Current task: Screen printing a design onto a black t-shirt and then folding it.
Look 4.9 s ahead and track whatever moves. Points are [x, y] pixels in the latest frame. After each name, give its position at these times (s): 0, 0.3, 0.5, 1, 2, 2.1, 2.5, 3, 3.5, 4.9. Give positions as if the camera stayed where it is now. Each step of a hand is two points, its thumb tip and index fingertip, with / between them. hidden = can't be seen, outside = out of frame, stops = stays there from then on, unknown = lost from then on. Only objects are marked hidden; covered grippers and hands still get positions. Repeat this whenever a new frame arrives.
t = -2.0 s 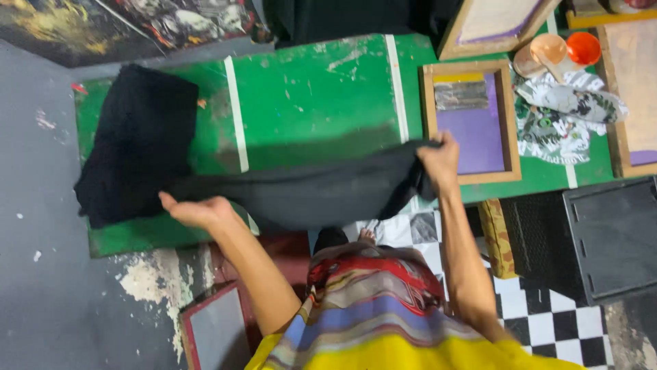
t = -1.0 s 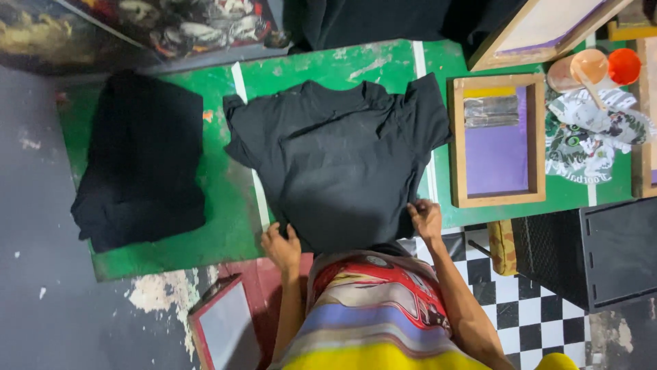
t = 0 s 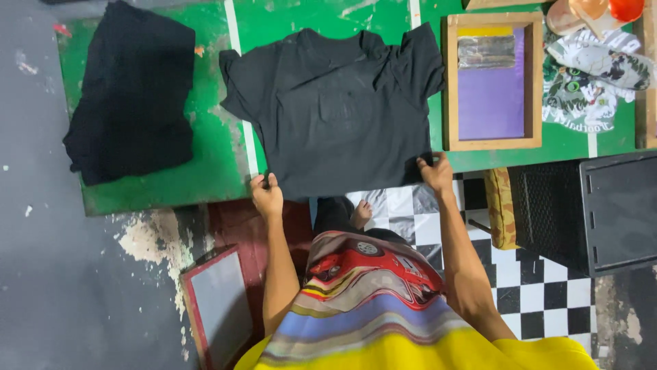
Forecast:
black t-shirt: [341, 115] [336, 127] [333, 127] [318, 125] [342, 138] [357, 142] [377, 197] [391, 217] [353, 211] [332, 89]
left hand: [271, 175]/[263, 177] [273, 169]/[268, 172] [264, 156]/[258, 158] [259, 70]/[251, 56] [248, 103]/[249, 104] [270, 126]/[260, 120] [289, 191]/[283, 193] [313, 200]/[299, 195] [258, 201]/[256, 202] [287, 76]/[267, 57]
right hand: [417, 159]/[432, 153] [370, 114]/[376, 115] [325, 67]/[331, 68] [359, 65]/[368, 53] [444, 74]/[436, 70] [469, 84]/[467, 96] [516, 141]/[505, 158] [518, 165]/[528, 181] [451, 188]/[449, 181] [372, 52]/[391, 26]

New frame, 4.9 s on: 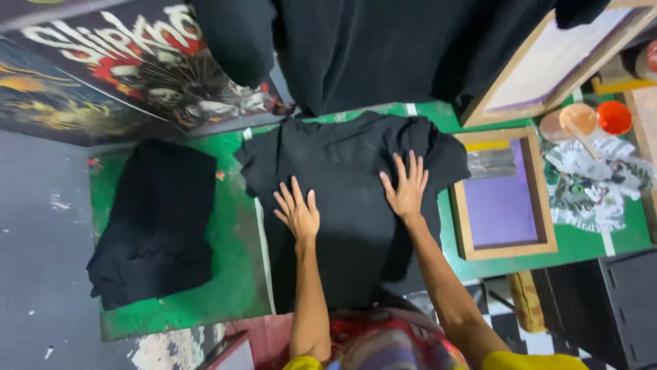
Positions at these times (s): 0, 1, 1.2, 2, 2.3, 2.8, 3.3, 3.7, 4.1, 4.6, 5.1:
black t-shirt: [351, 206] [353, 214] [353, 211] [346, 193] [363, 199] [343, 207] [351, 196] [340, 191] [346, 197] [358, 198] [371, 202]
left hand: [310, 195]/[292, 181] [258, 180]/[253, 186] [257, 196]/[235, 198] [314, 268]/[314, 271] [314, 275]/[313, 276] [283, 224]/[275, 219] [288, 159]/[277, 147] [289, 255]/[283, 260] [285, 265]/[287, 266] [297, 264]/[289, 259] [374, 131]/[367, 123]
right hand: [384, 174]/[398, 155] [301, 148]/[307, 135] [298, 140]/[306, 133] [305, 112]/[307, 113] [304, 88]/[308, 89] [349, 158]/[356, 148] [385, 149]/[397, 132] [416, 205]/[432, 198] [436, 227]/[435, 229] [438, 250]/[451, 248] [431, 268]/[434, 270]

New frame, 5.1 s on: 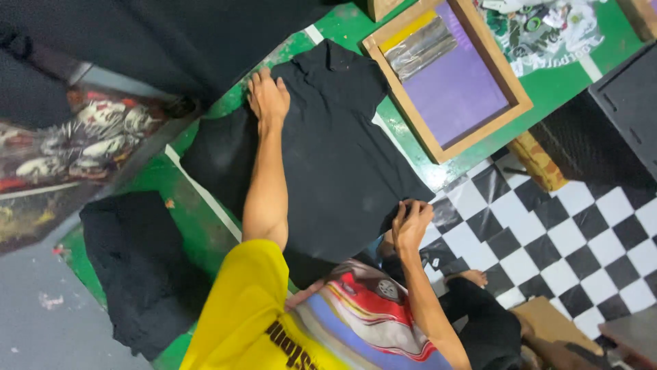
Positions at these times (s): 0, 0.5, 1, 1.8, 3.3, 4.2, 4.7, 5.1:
black t-shirt: [313, 164] [303, 165] [304, 169] [282, 207] [307, 179] [286, 174] [279, 165] [290, 170]
left hand: [281, 83]/[269, 77] [278, 87]/[265, 82] [286, 89]/[274, 83] [239, 86]/[232, 73] [292, 265]/[282, 265] [230, 159]/[214, 149] [262, 233]/[240, 234] [277, 256]/[277, 259]
right hand: [402, 204]/[406, 204] [401, 219]/[405, 217] [400, 216]/[402, 216] [390, 260]/[391, 261] [403, 191]/[413, 180] [288, 128]/[292, 98] [354, 163]/[360, 146] [390, 173]/[394, 177]

